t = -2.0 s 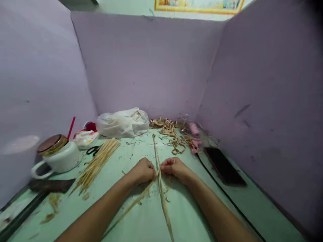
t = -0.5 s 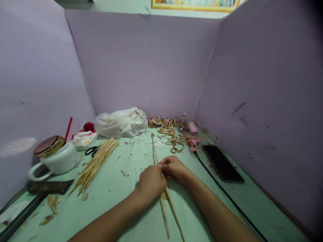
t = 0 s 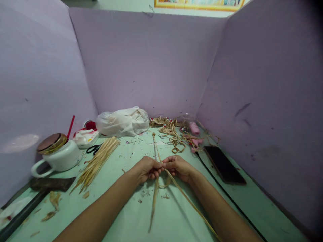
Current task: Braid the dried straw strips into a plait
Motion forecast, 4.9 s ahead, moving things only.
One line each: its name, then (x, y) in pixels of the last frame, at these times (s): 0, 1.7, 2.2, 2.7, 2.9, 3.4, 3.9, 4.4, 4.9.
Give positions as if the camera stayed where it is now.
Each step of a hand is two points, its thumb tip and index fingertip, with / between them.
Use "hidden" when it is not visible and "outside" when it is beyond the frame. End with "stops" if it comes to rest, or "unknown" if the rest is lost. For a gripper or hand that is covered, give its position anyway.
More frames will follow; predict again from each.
left hand: (162, 167)/(163, 169) (159, 169)/(155, 170) (155, 172)/(157, 174) (162, 180)/(161, 180) (157, 168)/(157, 172) (159, 172)/(156, 171) (158, 171)/(156, 171) (158, 171)/(153, 171) unknown
right hand: (162, 167)/(162, 165) (160, 165)/(159, 164) (159, 170)/(161, 172) (161, 170)/(161, 170) (160, 170)/(161, 169) (160, 173)/(161, 170) (159, 177)/(164, 179) (156, 173)/(164, 176) (156, 173)/(158, 171)

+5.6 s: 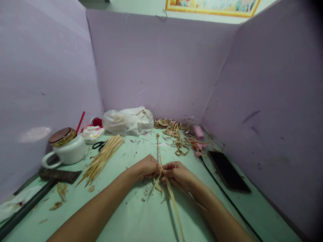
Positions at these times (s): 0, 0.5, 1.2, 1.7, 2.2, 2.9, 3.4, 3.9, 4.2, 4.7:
right hand: (162, 176)/(160, 174) (161, 172)/(163, 173) (163, 171)/(165, 172) (164, 173)/(166, 171) (165, 175)/(165, 171) (166, 176)/(165, 172) (165, 179)/(164, 182) (165, 166)/(166, 166) (158, 172)/(160, 174) (162, 175)/(163, 176)

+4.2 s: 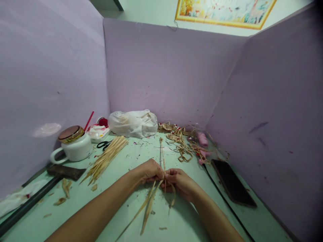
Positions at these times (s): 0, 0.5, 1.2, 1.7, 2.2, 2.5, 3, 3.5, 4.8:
left hand: (162, 178)/(162, 178) (158, 182)/(158, 185) (163, 174)/(165, 177) (164, 183)/(163, 183) (164, 181)/(162, 183) (163, 180)/(161, 181) (160, 183)/(159, 185) (168, 197)/(168, 195) (164, 184)/(162, 185)
right hand: (162, 176)/(163, 179) (165, 180)/(166, 181) (169, 180)/(169, 181) (169, 182)/(167, 184) (167, 187)/(166, 191) (170, 169)/(172, 175) (164, 181)/(167, 183) (165, 180)/(166, 181) (169, 181)/(172, 185)

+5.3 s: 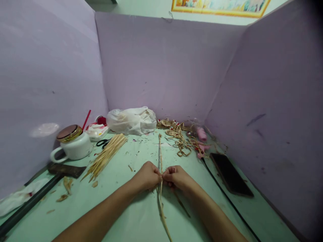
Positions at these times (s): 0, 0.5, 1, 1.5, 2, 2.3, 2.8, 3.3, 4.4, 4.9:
left hand: (159, 181)/(160, 184) (168, 191)/(166, 193) (163, 180)/(162, 183) (160, 181)/(159, 182) (163, 179)/(161, 180) (161, 179)/(160, 181) (159, 187)/(159, 192) (159, 174)/(161, 172) (160, 184)/(158, 185) (162, 183)/(158, 181)
right hand: (163, 178)/(165, 179) (163, 180)/(163, 179) (163, 182)/(163, 178) (167, 187)/(164, 191) (169, 169)/(170, 171) (159, 178)/(162, 181) (162, 179)/(164, 178) (161, 179)/(164, 180) (165, 191)/(161, 197) (163, 186)/(165, 183)

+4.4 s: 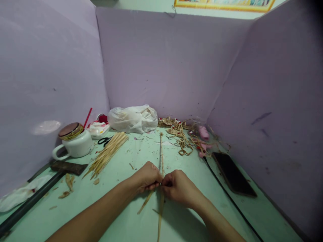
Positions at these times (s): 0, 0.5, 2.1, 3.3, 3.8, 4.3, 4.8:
single dried straw strip: hidden hidden hidden (123, 145) (128, 139) (180, 178) (174, 185)
right hand: (166, 190)/(163, 195) (165, 185)/(166, 181) (165, 180)/(165, 180) (123, 144)/(123, 144) (125, 134)/(126, 133) (175, 172)/(177, 178) (172, 183)/(167, 185)

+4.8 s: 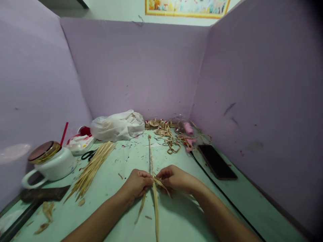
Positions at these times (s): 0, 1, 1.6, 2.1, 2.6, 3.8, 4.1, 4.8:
single dried straw strip: (164, 187) (174, 192) (156, 182) (165, 212) (147, 214) (141, 213) (144, 213) hidden
left hand: (155, 181)/(154, 184) (155, 181)/(154, 185) (155, 184)/(153, 186) (153, 185)/(152, 187) (157, 180)/(153, 185) (152, 182)/(152, 186) (149, 183)/(147, 189) (160, 207)/(160, 206)
right hand: (161, 185)/(157, 188) (158, 178)/(157, 183) (158, 183)/(158, 184) (156, 184)/(157, 186) (150, 182)/(154, 182) (154, 182)/(156, 184) (154, 183)/(157, 184) (153, 185)/(155, 184)

